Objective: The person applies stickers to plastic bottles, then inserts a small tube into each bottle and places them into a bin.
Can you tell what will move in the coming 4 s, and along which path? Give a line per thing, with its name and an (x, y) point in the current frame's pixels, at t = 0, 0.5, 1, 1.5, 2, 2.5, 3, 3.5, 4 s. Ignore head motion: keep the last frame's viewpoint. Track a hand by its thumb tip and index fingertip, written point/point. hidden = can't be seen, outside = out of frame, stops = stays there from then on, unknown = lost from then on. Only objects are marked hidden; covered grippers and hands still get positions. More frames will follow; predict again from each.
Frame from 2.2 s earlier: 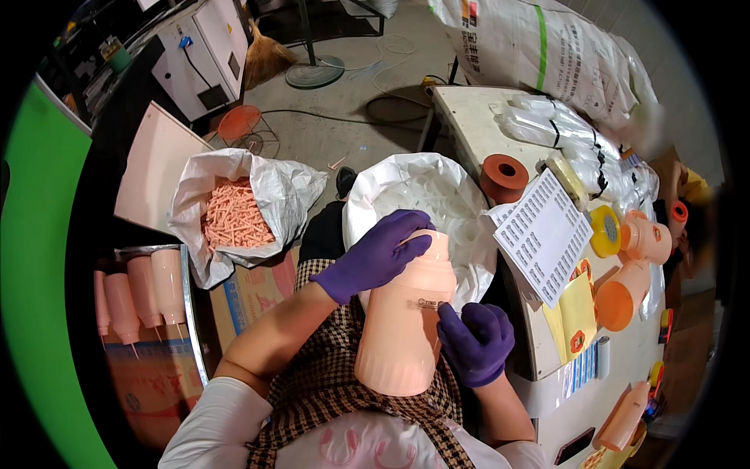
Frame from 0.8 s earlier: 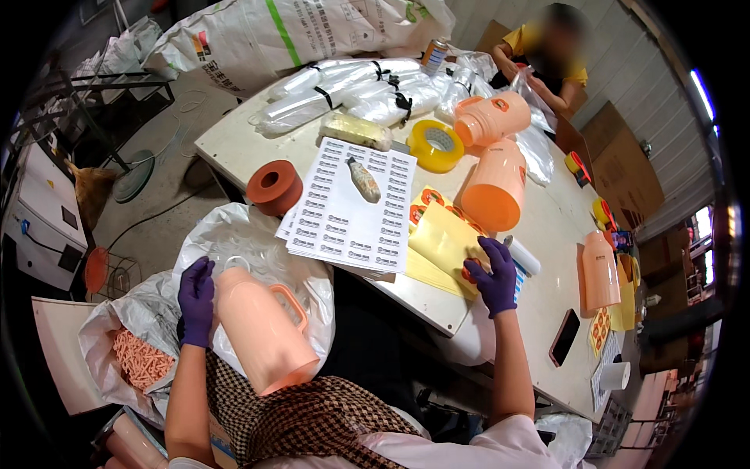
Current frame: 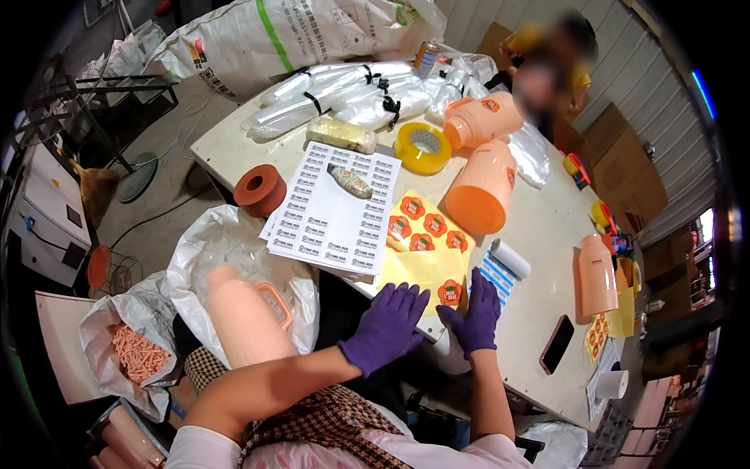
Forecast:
yellow backing sheet with one sticker: (424, 279) (426, 319) (254, 364) (216, 374) (200, 401) (213, 404) (245, 404) hidden hidden
orange flower sticker: (450, 293) (449, 324) (284, 375) (249, 383) (266, 307) (255, 314) (232, 325) (242, 319) (275, 290)
left hand: (420, 335)/(425, 291) (405, 328)/(390, 263) (272, 336)/(275, 292) (223, 348)/(218, 316) (201, 373)/(194, 346) (216, 377)/(208, 351) (259, 372)/(253, 335) (257, 377)/(238, 340) (258, 381)/(234, 343)
right hand: (444, 308)/(476, 272) (455, 332)/(475, 286) (323, 374)/(332, 297) (284, 374)/(277, 365) (281, 287)/(279, 273) (260, 304)/(262, 269) (286, 394)/(278, 361) (407, 328)/(411, 323) (315, 324)/(304, 299)

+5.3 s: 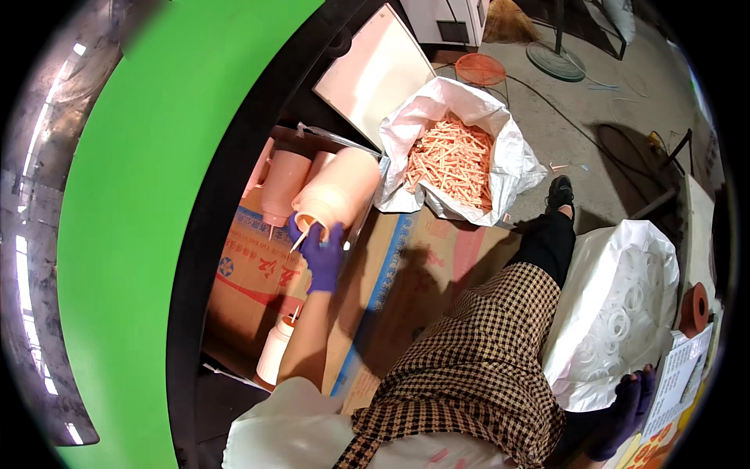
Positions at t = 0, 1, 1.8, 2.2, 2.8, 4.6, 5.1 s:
peach plastic jug with handle: (337, 193) (511, 310) (484, 168) (520, 247) (515, 275) (609, 368) (608, 370)
left hand: (336, 226)/(325, 222) (514, 332)/(531, 284) (455, 187)/(423, 124) (495, 262)/(500, 197) (540, 338)/(564, 296) (531, 354)/(538, 366) (524, 395)/(532, 419)
right hand: (634, 385)/(644, 370) (489, 326)/(482, 308) (610, 328)/(613, 326) (586, 353)/(596, 327) (529, 321)/(523, 314) outside (632, 330)/(626, 336)

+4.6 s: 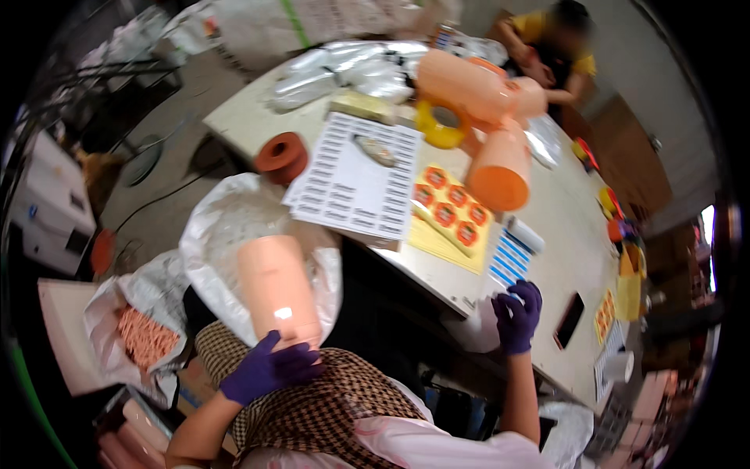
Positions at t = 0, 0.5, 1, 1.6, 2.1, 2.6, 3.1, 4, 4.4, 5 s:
peach plastic jug with handle: (279, 293) (281, 302) (248, 312) (261, 344) (268, 339) (275, 336) (276, 335) (272, 334) (273, 332) (260, 308)
orange flower sticker: hidden hidden hidden hidden hidden (438, 191) (454, 198) (292, 342) (280, 337) (290, 293)
yellow sheet of flower stickers: (450, 209) (450, 209) (450, 209) (450, 209) (448, 202) (445, 201) (446, 208) (455, 215) (455, 215) (462, 233)
left hand: (272, 352)/(290, 345) (301, 371)/(327, 368) (234, 385)/(225, 364) (195, 282)/(212, 287) (207, 271)/(226, 276) (219, 264)/(237, 271) (226, 266)/(238, 273) (236, 265)/(243, 273) (216, 273)/(222, 284) (214, 236)/(210, 256)
right hand: (493, 298)/(499, 296) (272, 248)/(282, 251) (272, 258)/(273, 256) (427, 193)/(437, 184) (439, 199)/(445, 192) (441, 193)/(445, 188) (476, 183)/(455, 189) (293, 348)/(281, 285) (451, 161)/(459, 151) (432, 194)/(438, 178)

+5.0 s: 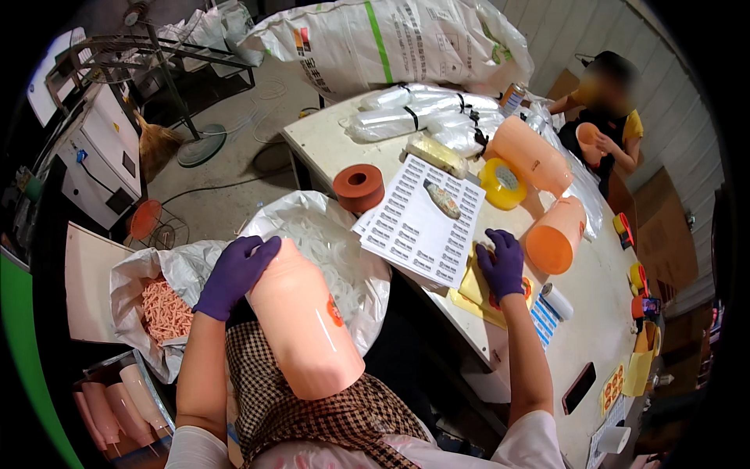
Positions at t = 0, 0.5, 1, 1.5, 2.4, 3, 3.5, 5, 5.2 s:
peach plastic jug with handle: (302, 319) (314, 328) (309, 351) (310, 346) (299, 348) (519, 198) hidden (546, 175) (546, 175)
peach plastic jug with handle: hidden hidden hidden hidden hidden hidden (140, 401) (208, 366) (211, 365)
small patterned oblong paperweight: (443, 200) (445, 195) hidden hidden (438, 231) (454, 212) (464, 200) stops
clear label with black text: hidden hidden (416, 239) (375, 271) (286, 339) hidden hidden hidden hidden
left hand: (275, 242)/(265, 259) (313, 265)/(306, 254) (304, 276)/(294, 284) (296, 287)/(299, 266) (270, 293)/(267, 268) (264, 289)/(266, 274) (169, 435)/(166, 441) (257, 378)/(223, 360) (249, 360)/(219, 339)
right hand: (480, 246)/(488, 232) (448, 212)/(445, 185) (419, 249)/(422, 237) (375, 322)/(356, 299) (413, 270)/(439, 215) (477, 273)/(480, 253) (469, 247)/(464, 232) (254, 384)/(236, 365) (252, 386)/(241, 366)

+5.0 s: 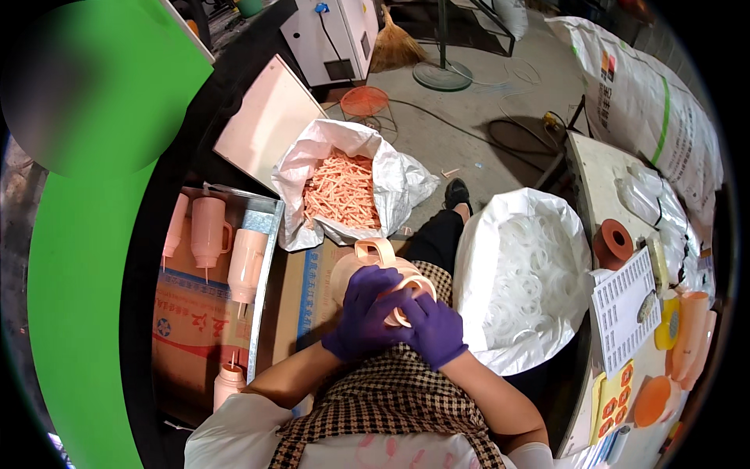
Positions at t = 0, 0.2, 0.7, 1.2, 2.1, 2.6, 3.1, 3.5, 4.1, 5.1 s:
peach plastic jug with handle: (373, 281) (375, 283) (309, 170) (378, 281) (389, 264) (405, 264) (492, 292) (487, 297) (487, 305) (509, 320)
clear plastic ring: hidden hidden hidden (439, 310) (425, 299) (417, 292) hidden hidden hidden hidden
left hand: (415, 326)/(406, 292) (423, 306)/(415, 270) (314, 177)/(234, 135) (397, 310)/(391, 263) (431, 329)/(442, 276) (439, 329)/(454, 280) (453, 378)/(470, 382) (456, 370)/(470, 379) (453, 366)/(466, 383) (500, 253)/(515, 249)
right hand: (398, 325)/(399, 298) (394, 325)/(399, 301) (531, 285)/(541, 274) (443, 336)/(441, 319) (399, 324)/(408, 297) (405, 308)/(408, 297) (573, 460)/(583, 462) (566, 468)/outside (542, 272)/(542, 271) (621, 357)/(626, 347)

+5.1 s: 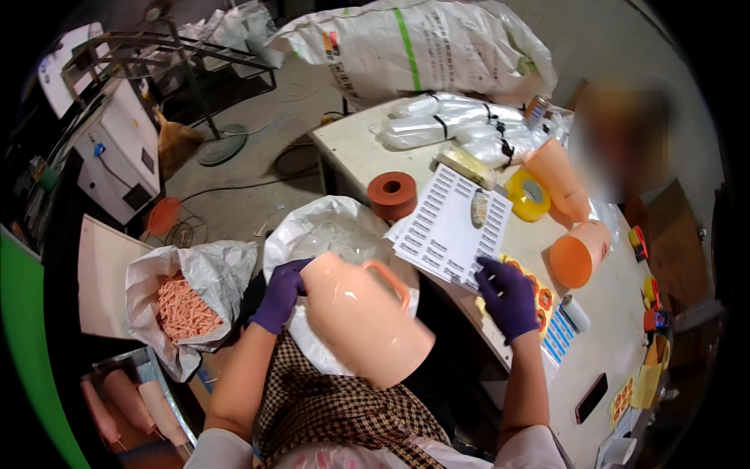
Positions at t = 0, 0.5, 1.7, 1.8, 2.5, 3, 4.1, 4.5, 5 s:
peach plastic jug with handle: (366, 319) (328, 342) (340, 348) (339, 348) (337, 346) (350, 318) (350, 318) (350, 318) (346, 327)
orange flower sticker: hidden hidden hidden hidden hidden (521, 306) (562, 255) (363, 300) (353, 316)
yellow sheet of flower stickers: (534, 299) (534, 299) (534, 299) (534, 299) (534, 299) (519, 289) (523, 299) stops
left hand: (303, 281)/(318, 266) (313, 283)/(316, 281) (335, 287)/(338, 268) (335, 289)/(337, 267) (332, 309)/(324, 279) (311, 274)/(313, 254) (489, 327)/(504, 307) (351, 282)/(350, 292) (348, 299)/(333, 284)
right hand: (480, 275)/(481, 262) (475, 204)/(483, 188) (369, 352)/(356, 335) (367, 353)/(354, 336) (409, 349)/(398, 318) (522, 303)/(527, 292) (554, 286)/(555, 267) (385, 331)/(373, 309) (376, 338)/(364, 320)

